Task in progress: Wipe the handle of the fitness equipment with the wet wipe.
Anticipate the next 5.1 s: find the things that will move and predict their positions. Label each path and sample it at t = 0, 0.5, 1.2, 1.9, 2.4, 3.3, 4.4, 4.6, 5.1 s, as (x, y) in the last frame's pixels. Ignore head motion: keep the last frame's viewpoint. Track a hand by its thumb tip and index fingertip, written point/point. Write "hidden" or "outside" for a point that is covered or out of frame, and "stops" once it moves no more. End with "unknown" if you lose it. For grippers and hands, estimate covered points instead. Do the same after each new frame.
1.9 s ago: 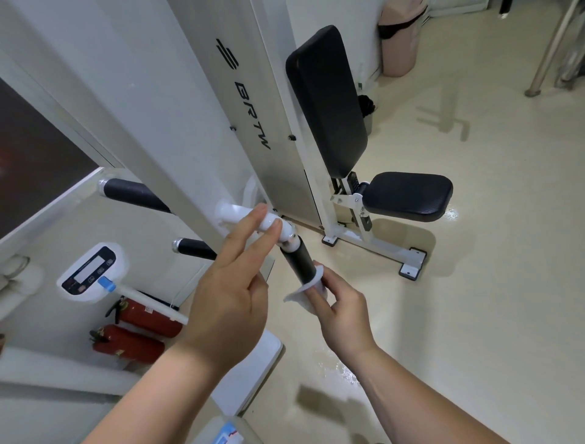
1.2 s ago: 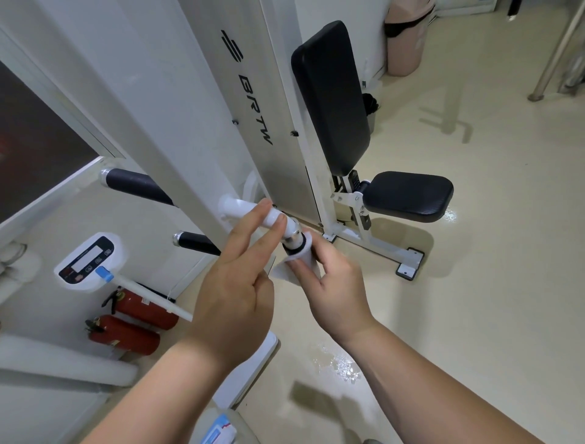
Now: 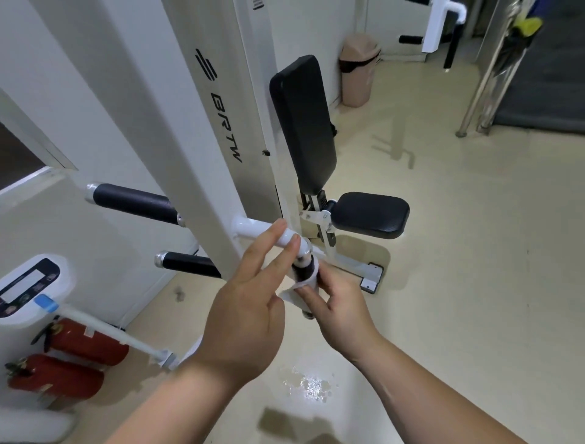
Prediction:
white wet wipe: (302, 288) (302, 284) (314, 299) (321, 311) (321, 317) (312, 305) (310, 302) (297, 278) (324, 316)
left hand: (264, 293)/(297, 235) (267, 276)/(286, 235) (287, 294)/(285, 249) (285, 299)/(281, 253) (288, 299)/(288, 252) (285, 298)/(285, 248) (282, 299)/(282, 241) (289, 296)/(292, 237) (275, 317)/(283, 263)
right hand: (299, 283)/(296, 275) (298, 281)/(293, 275) (308, 284)/(282, 287) (307, 302)/(293, 304) (309, 313)/(299, 308) (303, 302)/(286, 294) (303, 313)/(291, 297) (298, 289)/(284, 273) (315, 318)/(324, 321)

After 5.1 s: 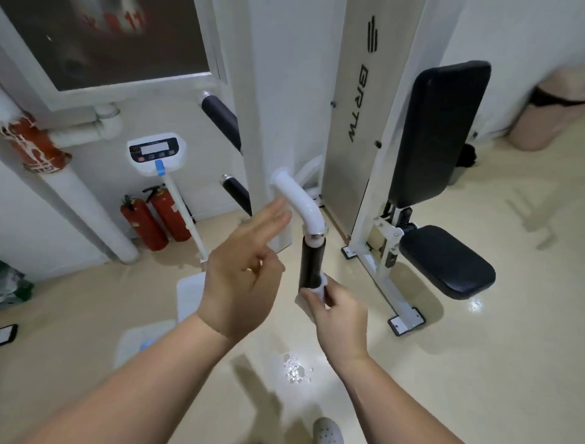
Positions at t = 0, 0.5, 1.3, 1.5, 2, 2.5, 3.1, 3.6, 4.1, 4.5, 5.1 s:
white wet wipe: (313, 295) (303, 300) (299, 282) (307, 277) (320, 262) (322, 275) (323, 278) (326, 272) (321, 270) (318, 264) (321, 246)
left hand: (264, 256)/(294, 218) (284, 305)/(290, 314) (283, 271)/(295, 261) (296, 264)/(305, 250) (323, 261)/(319, 237) (333, 268)/(331, 262) (335, 265)/(325, 262) (335, 262)/(334, 254) (324, 265)/(308, 239) (320, 266)/(297, 235) (326, 250)/(298, 219)
right hand: (306, 292)/(309, 297) (285, 298)/(293, 303) (301, 305)/(302, 304) (340, 257)/(338, 239) (317, 218)/(318, 225) (317, 221)/(325, 233) (315, 216)/(317, 225) (318, 215)/(322, 225) stops

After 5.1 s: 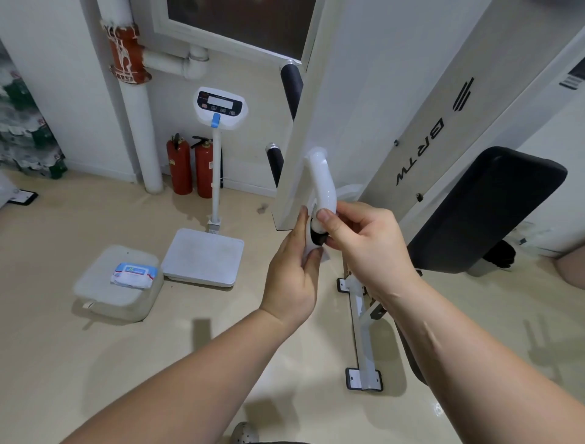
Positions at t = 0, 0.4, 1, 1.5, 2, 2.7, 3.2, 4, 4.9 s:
white wet wipe: (310, 243) (309, 240) (307, 248) (317, 247) (321, 245) (262, 267) (263, 310) (278, 292) (271, 299)
left hand: (313, 250)/(302, 207) (312, 252)/(302, 211) (313, 259)/(305, 216) (324, 252)/(321, 214) (328, 252)/(336, 229) (258, 276)/(273, 272) (246, 329)/(277, 309) (293, 277)/(296, 275) (290, 278)/(291, 278)
right hand: (323, 211)/(318, 219) (321, 211)/(314, 218) (324, 213)/(318, 221) (332, 213)/(329, 222) (336, 212)/(332, 211) (284, 290)/(276, 287) (256, 306)/(253, 302) (287, 302)/(293, 286) (282, 300)/(289, 288)

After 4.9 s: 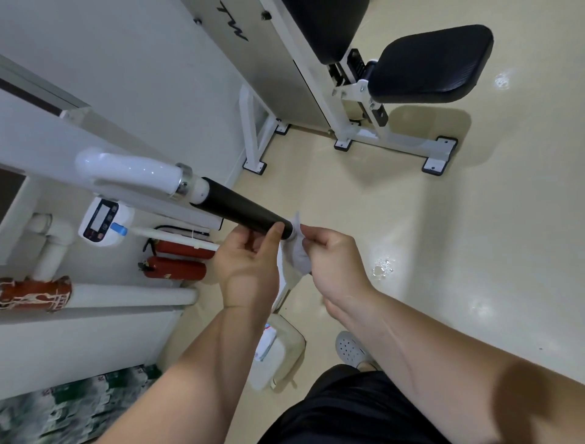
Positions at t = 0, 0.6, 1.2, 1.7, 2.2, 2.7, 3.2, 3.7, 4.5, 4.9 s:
white wet wipe: (297, 249) (298, 255) (167, 268) (120, 240) (138, 199) (181, 201) (165, 194) (167, 207) (171, 198) (167, 205)
left hand: (276, 225)/(275, 226) (260, 231)/(260, 225) (162, 271)/(156, 252) (99, 237)/(106, 231) (111, 199)/(131, 186) (164, 201)/(185, 179) (147, 195)/(173, 172) (165, 199)/(166, 201) (162, 213)/(169, 189) (175, 216)/(162, 212)
right hand: (302, 238)/(293, 226) (313, 244)/(288, 239) (176, 263)/(153, 263) (141, 253)/(142, 241) (126, 235)/(113, 210) (141, 182)/(134, 130) (141, 177)/(138, 124) (138, 179)/(137, 128) (131, 188)/(135, 141) (139, 190)/(132, 140)

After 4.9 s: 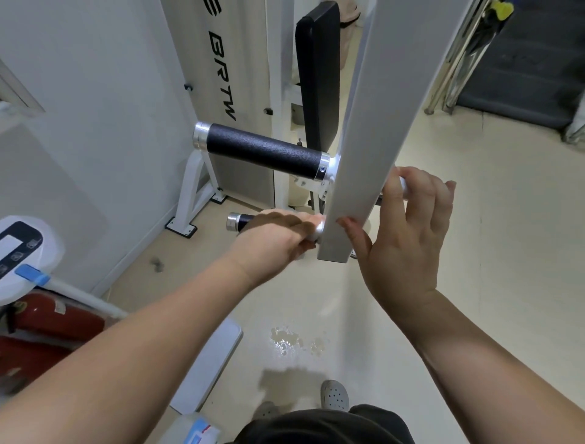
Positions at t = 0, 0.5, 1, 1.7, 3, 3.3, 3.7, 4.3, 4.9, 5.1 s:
white wet wipe: (313, 231) (307, 231) (282, 223) (294, 223) (297, 199) (276, 203) (269, 199) (267, 199) (231, 197) (248, 198)
left hand: (309, 243)/(315, 236) (305, 235)/(308, 221) (276, 219)/(278, 206) (297, 225)/(304, 206) (293, 201)/(322, 195) (275, 198)/(304, 190) (264, 198)/(299, 191) (269, 195)/(290, 189) (233, 198)/(238, 177) (245, 196)/(254, 175)
right hand: (351, 208)/(395, 169) (349, 205)/(395, 170) (347, 205)/(408, 162) (346, 200)/(401, 155) (344, 185)/(417, 145) (342, 188)/(417, 154) (346, 194)/(418, 164) (336, 184)/(396, 153) (339, 188)/(406, 173) (336, 192)/(407, 166)

